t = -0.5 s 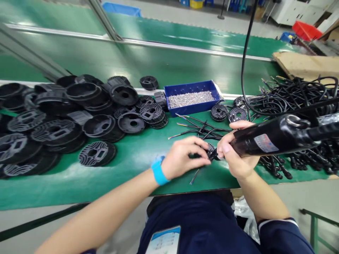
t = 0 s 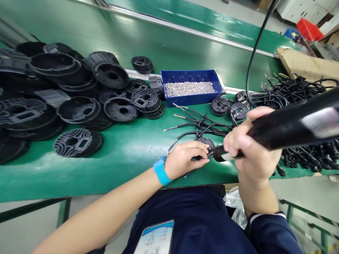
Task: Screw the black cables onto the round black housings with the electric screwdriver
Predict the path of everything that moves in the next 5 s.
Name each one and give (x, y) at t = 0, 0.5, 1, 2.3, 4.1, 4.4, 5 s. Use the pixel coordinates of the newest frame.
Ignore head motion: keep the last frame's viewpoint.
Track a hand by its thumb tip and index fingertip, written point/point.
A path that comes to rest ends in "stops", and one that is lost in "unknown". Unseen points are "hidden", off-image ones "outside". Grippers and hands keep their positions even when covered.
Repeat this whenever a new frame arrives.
black electric screwdriver: (286, 128) (275, 135) (273, 164) (236, 157) hidden (289, 116) (295, 115)
round black housing: (205, 147) (203, 147) (201, 150) (198, 151) (200, 158) (212, 163) (221, 156)
black cable: (219, 150) (219, 149) (218, 149) hidden (218, 147) (227, 150) (230, 148)
left hand: (208, 159)/(207, 161) (209, 158)/(207, 160) (209, 162)/(209, 158) (207, 164)/(206, 145) (204, 163)/(203, 154) (203, 166)/(206, 161) (199, 166)/(207, 164)
right hand: (239, 134)/(252, 117) (238, 139)/(254, 122) (240, 155)/(262, 141) (218, 149)/(237, 138) unknown

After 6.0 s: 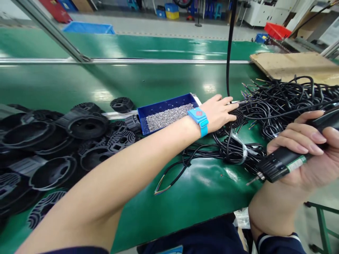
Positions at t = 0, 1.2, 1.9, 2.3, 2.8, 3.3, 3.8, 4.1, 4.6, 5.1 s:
black electric screwdriver: (302, 145) (209, 159) (218, 148) (216, 153) (210, 154) (202, 161) (205, 159) (202, 163) (202, 165) (210, 159)
round black housing: (235, 116) (233, 125) stops
round black housing: (97, 158) (97, 158) (61, 176) (87, 194) (90, 243) outside (165, 195) (183, 190) (189, 189) (198, 177)
black cable: (231, 134) (223, 140) stops
black cable: (180, 174) (179, 182) (199, 168) (195, 176) (187, 180) (183, 189) (185, 182) (195, 177) hidden hidden
left hand: (226, 118)/(233, 120) (162, 205)/(164, 193) (107, 168)/(79, 152) (111, 192)/(80, 177) outside/(108, 199) outside/(124, 208) (167, 214)/(166, 177) (180, 203)/(179, 169) (190, 201)/(186, 183) (193, 191)/(204, 176)
right hand: (325, 131)/(318, 113) (198, 172)/(199, 161) (206, 164)/(207, 153) (203, 165)/(204, 155) (200, 166)/(202, 158) (199, 172)/(198, 161) (203, 172)/(200, 162) (205, 173)/(200, 162) (208, 174)/(202, 162) (211, 171)/(206, 157)

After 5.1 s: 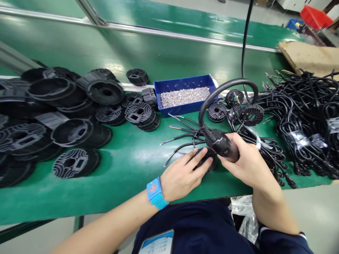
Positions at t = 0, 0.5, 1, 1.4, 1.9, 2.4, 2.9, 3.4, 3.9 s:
black electric screwdriver: (222, 145) (221, 148) (219, 151) (223, 155) (225, 158) (226, 157) (224, 158) (253, 148) (272, 145)
left hand: (200, 172)/(214, 160) (201, 174)/(213, 166) (208, 178)/(211, 168) (204, 166)/(214, 165) (219, 169)/(220, 161) (216, 177)/(217, 165) (218, 173)/(218, 157) (218, 168)/(218, 152) (218, 168)/(220, 155)
right hand: (222, 156)/(219, 141) (226, 159)/(217, 145) (229, 161)/(215, 146) (232, 165)/(222, 150) (232, 167)/(222, 153) (228, 169)/(221, 153) (227, 168)/(220, 154) (226, 164)/(228, 149) (274, 132)/(272, 133)

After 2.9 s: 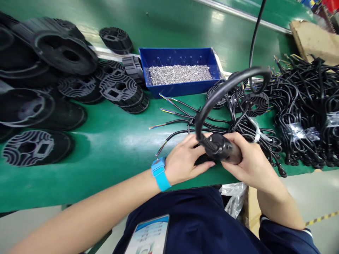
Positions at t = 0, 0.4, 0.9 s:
black electric screwdriver: (222, 148) (257, 140) (295, 139)
right hand: (225, 158)/(219, 143) (225, 155)/(229, 139) (310, 122)/(292, 124)

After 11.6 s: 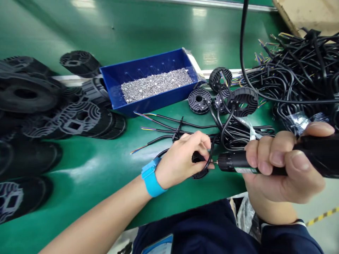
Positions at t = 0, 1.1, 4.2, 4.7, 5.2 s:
black electric screwdriver: hidden (277, 166) hidden hidden (298, 161)
round black housing: (200, 164) (199, 164) (207, 156) (196, 164) (196, 164)
left hand: (207, 162)/(206, 151) (202, 160)/(204, 158) (210, 166)/(212, 144) (209, 172)/(202, 135) (170, 89)/(149, 85)

